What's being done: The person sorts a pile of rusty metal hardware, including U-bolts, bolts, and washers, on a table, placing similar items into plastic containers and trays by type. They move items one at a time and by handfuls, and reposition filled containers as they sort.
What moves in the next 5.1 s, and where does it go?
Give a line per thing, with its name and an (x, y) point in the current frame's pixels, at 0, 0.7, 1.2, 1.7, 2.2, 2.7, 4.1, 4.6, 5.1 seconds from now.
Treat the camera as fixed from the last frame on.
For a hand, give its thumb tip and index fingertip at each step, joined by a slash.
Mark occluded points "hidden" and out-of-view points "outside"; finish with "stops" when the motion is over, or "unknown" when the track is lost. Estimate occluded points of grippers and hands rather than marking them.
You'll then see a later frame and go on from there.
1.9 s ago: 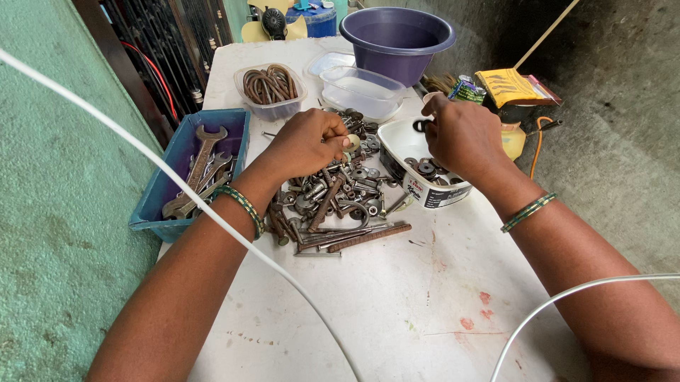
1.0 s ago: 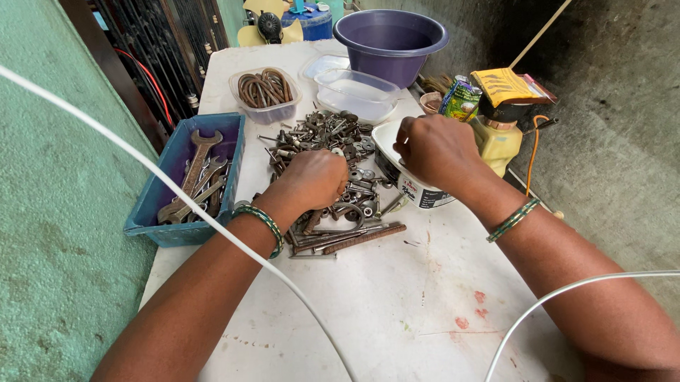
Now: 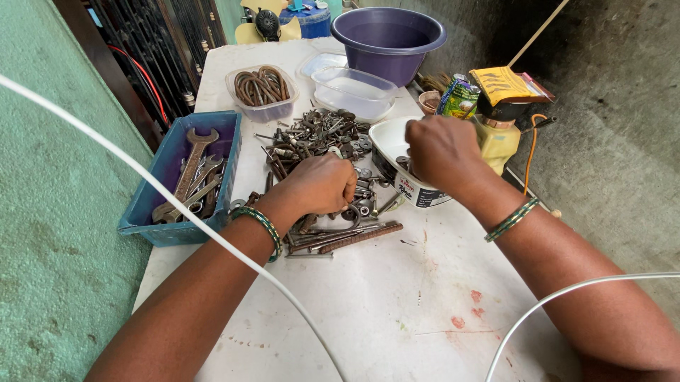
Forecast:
metal U-bolt: (348, 219) (339, 178) (317, 179) (319, 160) (307, 127) (307, 74) (273, 64) (275, 75) hidden
left hand: (337, 204)/(343, 203) (326, 173)/(327, 171) (311, 167)/(310, 159) (311, 148)/(310, 143) (292, 120)/(285, 120) (346, 198)/(304, 165) stops
right hand: (416, 147)/(419, 148) (373, 200)/(377, 201) (374, 204)/(369, 202) (408, 151)/(403, 141) (330, 160)/(334, 157) (329, 106)/(340, 100) (293, 89)/(300, 82) (291, 84)/(299, 80) (322, 113)/(320, 104)

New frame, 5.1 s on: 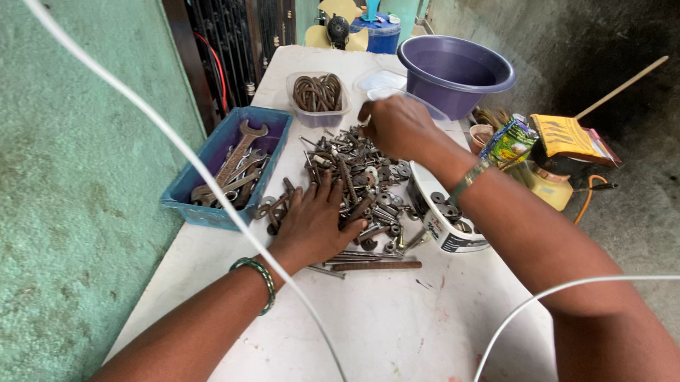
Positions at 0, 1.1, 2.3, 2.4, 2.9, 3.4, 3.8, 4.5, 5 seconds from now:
small steel washer: hidden hidden (313, 209) (312, 211) (356, 206) hidden hidden hidden hidden
flat gray washer: hidden hidden hidden hidden hidden (309, 207) (316, 214) (354, 206) hidden
left hand: (364, 223)/(335, 180) (348, 225)/(357, 210) (320, 222)/(315, 206) (319, 223)/(315, 209) (348, 211)/(344, 205) (313, 222)/(314, 206) (313, 229)/(310, 209) (341, 213)/(336, 196) (315, 230)/(323, 209)
right hand: (364, 131)/(365, 122) (387, 238)/(378, 228) (380, 234)/(371, 216) (377, 243)/(367, 224) (371, 234)/(360, 216) (421, 195)/(424, 177) (379, 246)/(367, 227) (374, 236)/(363, 218) (399, 209)/(416, 193)

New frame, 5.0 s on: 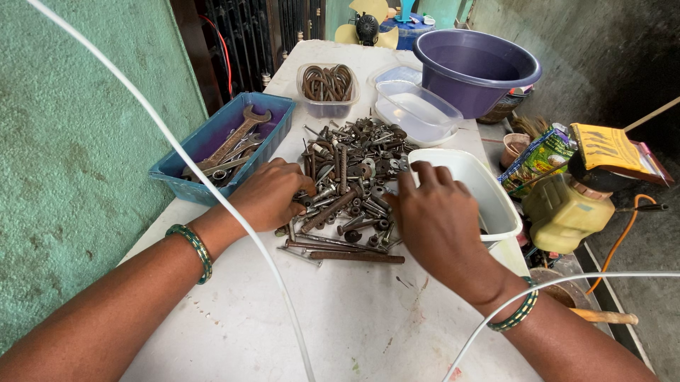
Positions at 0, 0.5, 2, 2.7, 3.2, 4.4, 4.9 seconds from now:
dark metal washer: (303, 196) (336, 195) hidden hidden hidden hidden hidden
dark metal washer: hidden hidden (300, 192) (341, 188) hidden hidden hidden
small rusty washer: hidden hidden hidden hidden (300, 194) (340, 188) hidden
left hand: (300, 215)/(311, 194) (324, 200)/(325, 194) (304, 206)/(308, 193) (330, 193)/(331, 181) (303, 207)/(304, 192) (331, 190)/(329, 181) (275, 192)/(292, 186)
right hand: (385, 198)/(406, 183) (341, 233)/(332, 205) (397, 194)/(415, 178) (353, 219)/(350, 189) (384, 198)/(397, 180) (352, 224)/(347, 191) (379, 203)/(395, 186)

